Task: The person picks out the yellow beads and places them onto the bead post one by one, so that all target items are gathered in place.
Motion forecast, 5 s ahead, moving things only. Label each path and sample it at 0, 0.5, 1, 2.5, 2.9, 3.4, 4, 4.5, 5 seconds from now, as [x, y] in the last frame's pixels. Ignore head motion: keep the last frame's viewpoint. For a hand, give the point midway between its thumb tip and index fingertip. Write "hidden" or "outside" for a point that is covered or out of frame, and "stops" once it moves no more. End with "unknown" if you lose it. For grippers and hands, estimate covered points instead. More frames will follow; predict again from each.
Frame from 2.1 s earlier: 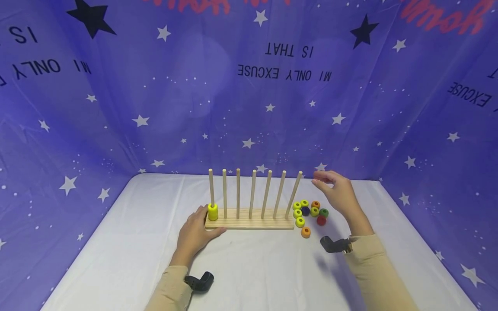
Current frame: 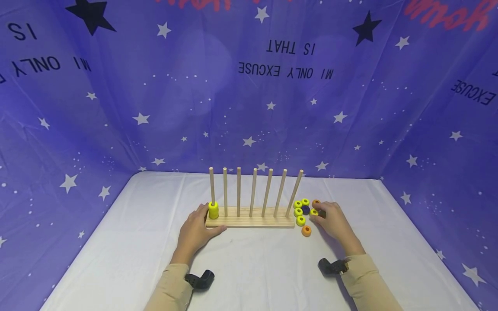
yellow bead: [314, 213] [314, 212] [317, 197] [286, 150] [258, 154] [220, 162] [211, 168] [212, 170] [213, 202]
right hand: [312, 211] [311, 212] [315, 196] [282, 151] [253, 156] [214, 164] [205, 170] [205, 173] [210, 170]

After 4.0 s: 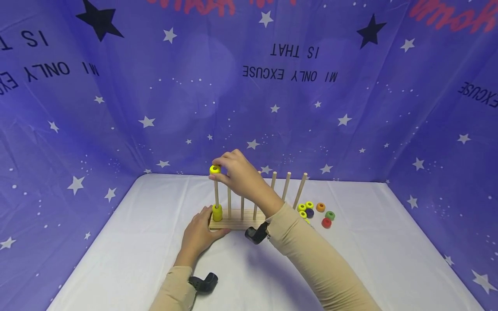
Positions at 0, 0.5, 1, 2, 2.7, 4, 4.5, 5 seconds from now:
yellow bead: [215, 170] [216, 172] [217, 204] stops
right hand: [209, 173] [209, 175] [214, 172] [293, 150] [313, 174] [308, 202] stops

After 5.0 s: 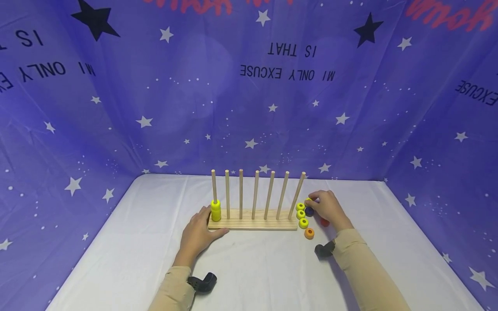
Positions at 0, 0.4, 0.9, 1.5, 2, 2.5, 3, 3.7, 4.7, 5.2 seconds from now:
yellow bead: [308, 201] [309, 201] [309, 200] [312, 196] [312, 181] [308, 161] [289, 154] [250, 158] [214, 167] [213, 170]
right hand: [306, 201] [306, 201] [306, 202] [309, 197] [310, 181] [304, 162] [285, 155] [245, 161] [209, 169] [207, 172]

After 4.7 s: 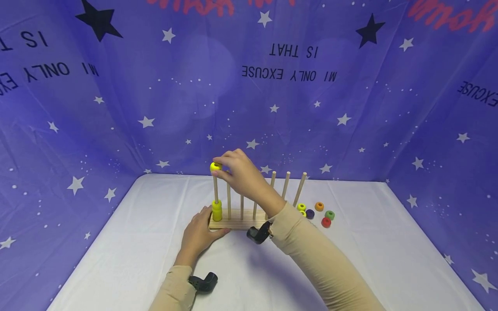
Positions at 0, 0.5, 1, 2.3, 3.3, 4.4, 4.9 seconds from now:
yellow bead: [216, 167] [215, 170] [214, 172] [216, 199] stops
right hand: [210, 169] [208, 172] [209, 173] [218, 167] [306, 150] [302, 196] [299, 204]

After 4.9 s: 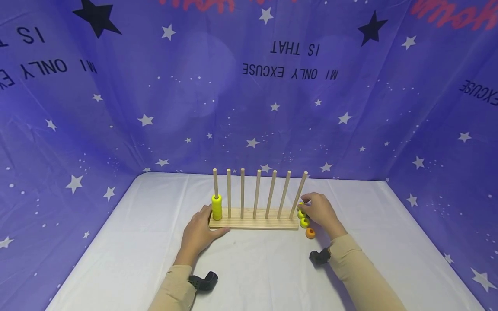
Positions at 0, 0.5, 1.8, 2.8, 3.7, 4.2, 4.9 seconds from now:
yellow bead: [302, 206] [305, 204] [312, 185] [298, 154] [249, 156] [220, 161] [215, 167]
right hand: [300, 203] [305, 203] [309, 185] [295, 154] [243, 158] [215, 163] [208, 168]

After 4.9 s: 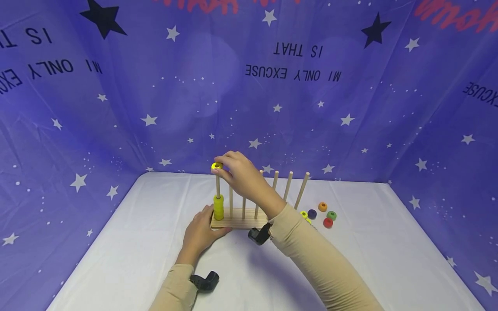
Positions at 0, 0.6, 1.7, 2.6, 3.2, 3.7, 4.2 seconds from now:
yellow bead: [217, 167] [218, 177] [218, 194] stops
right hand: [211, 168] [212, 169] [263, 154] [316, 172] [307, 199] [304, 207] [300, 210]

